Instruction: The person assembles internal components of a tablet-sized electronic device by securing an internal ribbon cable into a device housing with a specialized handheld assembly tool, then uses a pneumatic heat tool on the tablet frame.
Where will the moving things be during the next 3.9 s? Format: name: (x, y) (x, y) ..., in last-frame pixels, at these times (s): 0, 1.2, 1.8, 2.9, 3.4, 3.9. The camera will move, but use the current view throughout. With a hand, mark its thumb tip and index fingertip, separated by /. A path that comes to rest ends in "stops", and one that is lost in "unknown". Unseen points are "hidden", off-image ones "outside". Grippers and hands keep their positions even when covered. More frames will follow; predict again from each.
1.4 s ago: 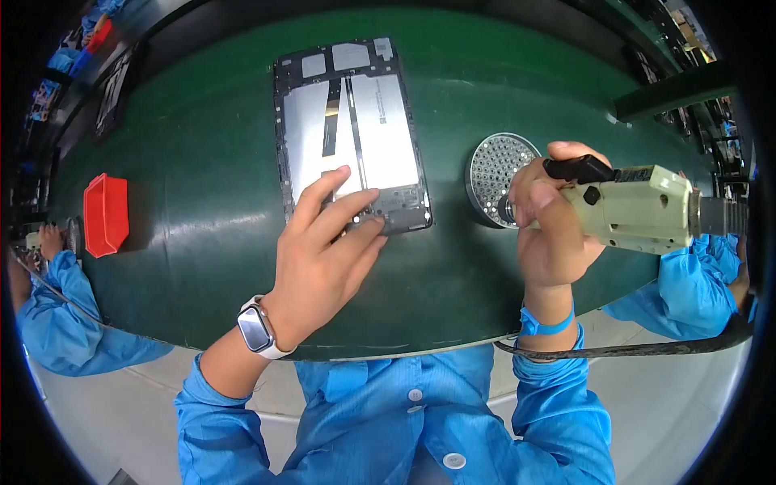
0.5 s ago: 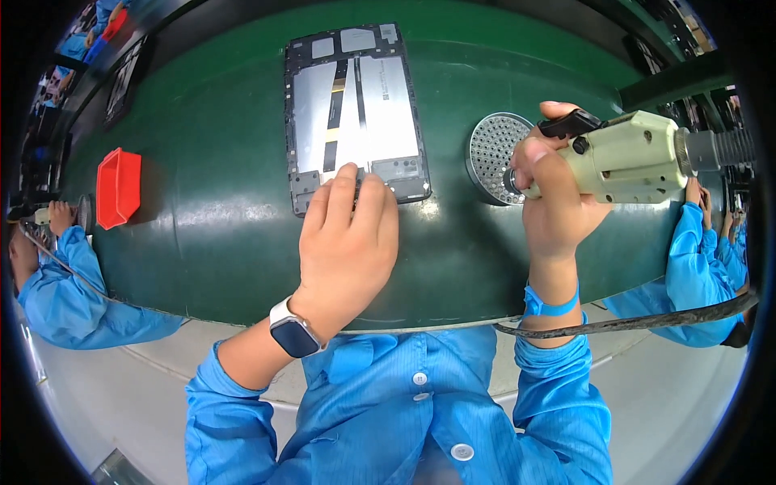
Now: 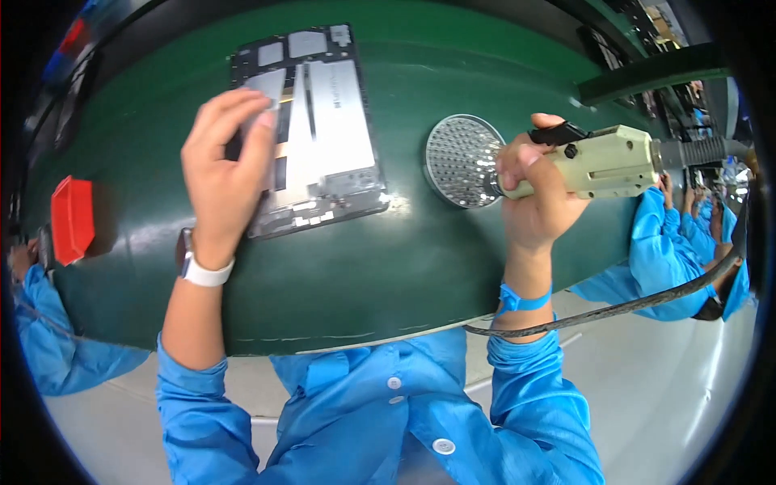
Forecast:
cream electric screwdriver: (597, 164) (602, 163) (545, 178) (455, 96) (448, 120) (513, 152)
open tablet housing: (309, 127) (309, 137) (270, 152) (462, 35) outside hidden
left hand: (265, 119)/(264, 102) (275, 125)/(275, 108) (283, 119)/(284, 106) (311, 163)/(337, 136) (306, 63)/(318, 37) (362, 141)/(365, 117)
right hand: (526, 150)/(535, 119) (529, 141)/(542, 115) (453, 175)/(429, 68) (450, 124)/(479, 83) (440, 151)/(457, 98) (441, 164)/(459, 121)

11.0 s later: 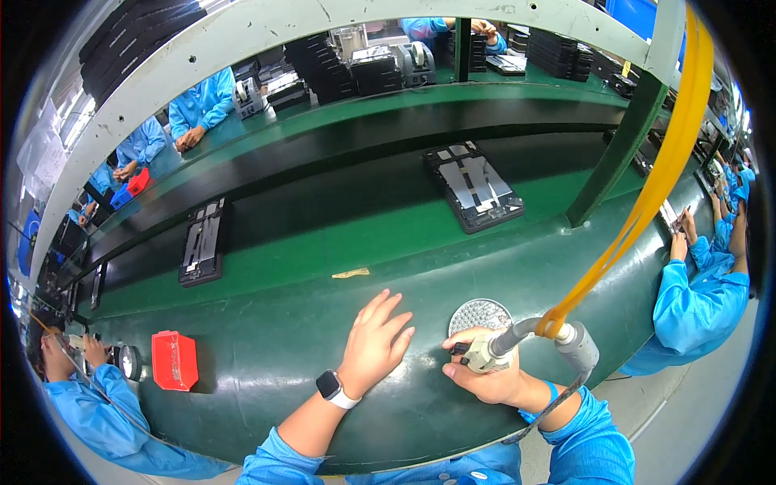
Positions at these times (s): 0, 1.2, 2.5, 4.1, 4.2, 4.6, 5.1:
cream electric screwdriver: (485, 352) (488, 353) (490, 354) (487, 356) (486, 356) (469, 355) (451, 346)

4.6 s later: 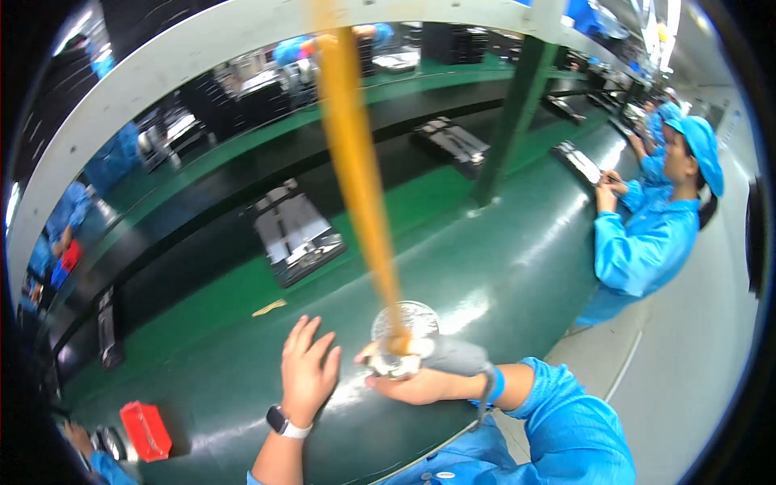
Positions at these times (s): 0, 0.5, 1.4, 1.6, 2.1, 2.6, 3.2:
cream electric screwdriver: (394, 360) (367, 358) (379, 359) (380, 358) (380, 360) (385, 347) (362, 352)
open tablet housing: (292, 233) (292, 233) (292, 233) (292, 233) (292, 233) (292, 233) (253, 235)
left hand: (337, 352)/(333, 338) (328, 356)/(328, 339) (333, 354)/(333, 339) (332, 355)/(332, 339) (334, 354)/(333, 341) (318, 338)/(314, 323) (241, 279)/(219, 258)
right hand: (368, 382)/(364, 363) (367, 381)/(363, 369) (371, 380)/(371, 368) (371, 379)/(371, 367) (372, 381)/(372, 368) (383, 368)/(380, 354) (366, 367)/(363, 349)

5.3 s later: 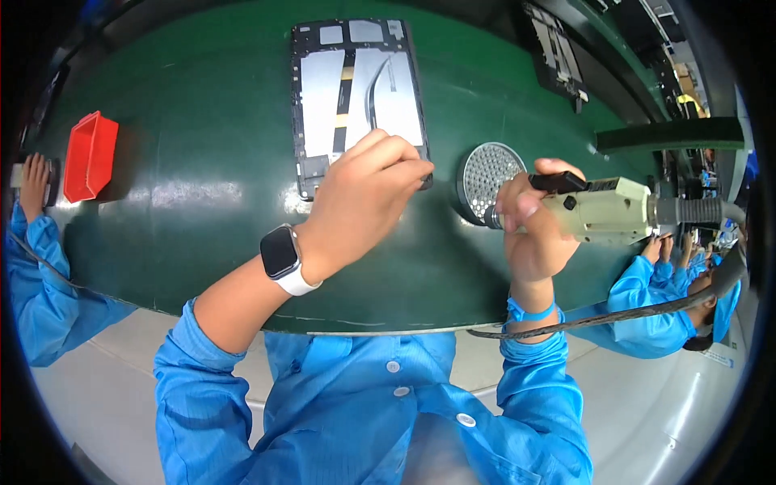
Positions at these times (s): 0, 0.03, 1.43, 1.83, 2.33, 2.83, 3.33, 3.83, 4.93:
cream electric screwdriver: (594, 211) (592, 211) (554, 139) (566, 149) (589, 136) (585, 129) (610, 153) (530, 142) (602, 178)
open tablet housing: (358, 107) (354, 106) (348, 99) (346, 100) (357, 100) (356, 99) (340, 101) (337, 111) (438, 86)
left hand: (412, 186)/(422, 171) (413, 186)/(423, 171) (401, 197)/(413, 178) (394, 200)/(412, 178) (392, 204)/(415, 179) (393, 203)/(414, 180) (367, 132)/(371, 126) (371, 140)/(373, 136) (379, 196)/(382, 176)
right hand: (520, 199)/(542, 155) (520, 200)/(541, 154) (472, 130)/(484, 98) (489, 132)/(500, 94) (536, 117)/(543, 96) (530, 111)/(538, 96) (557, 122)/(563, 89) (443, 136)/(458, 91) (533, 155)/(555, 127)

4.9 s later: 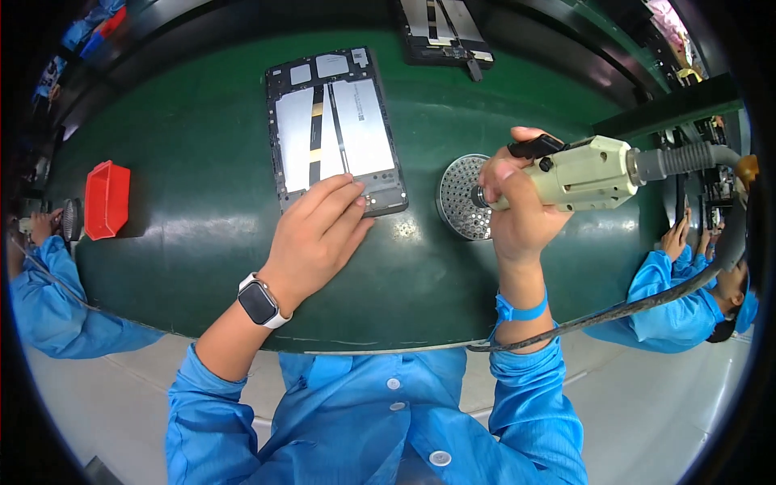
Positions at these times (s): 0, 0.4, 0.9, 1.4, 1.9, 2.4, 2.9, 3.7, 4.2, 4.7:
cream electric screwdriver: (578, 176) (556, 190) (512, 180) (425, 152) (502, 154) (509, 162) (530, 157) (544, 155) stops
open tablet housing: (335, 131) (335, 131) (342, 127) (318, 135) (329, 124) (326, 123) (330, 125) (332, 133) stops
left hand: (362, 222)/(360, 203) (360, 219)/(358, 202) (376, 225)/(359, 203) (333, 216)/(326, 201) (351, 207)/(346, 194) (350, 206)/(349, 187) (351, 177)/(349, 171) (352, 174)/(349, 171) stops
right hand: (498, 164)/(518, 130) (466, 186)/(494, 147) (440, 187)/(464, 154) (411, 180)/(420, 161) (436, 163)/(454, 127) (440, 166)/(458, 127) (462, 159)/(476, 123) (473, 154)/(483, 119) stops

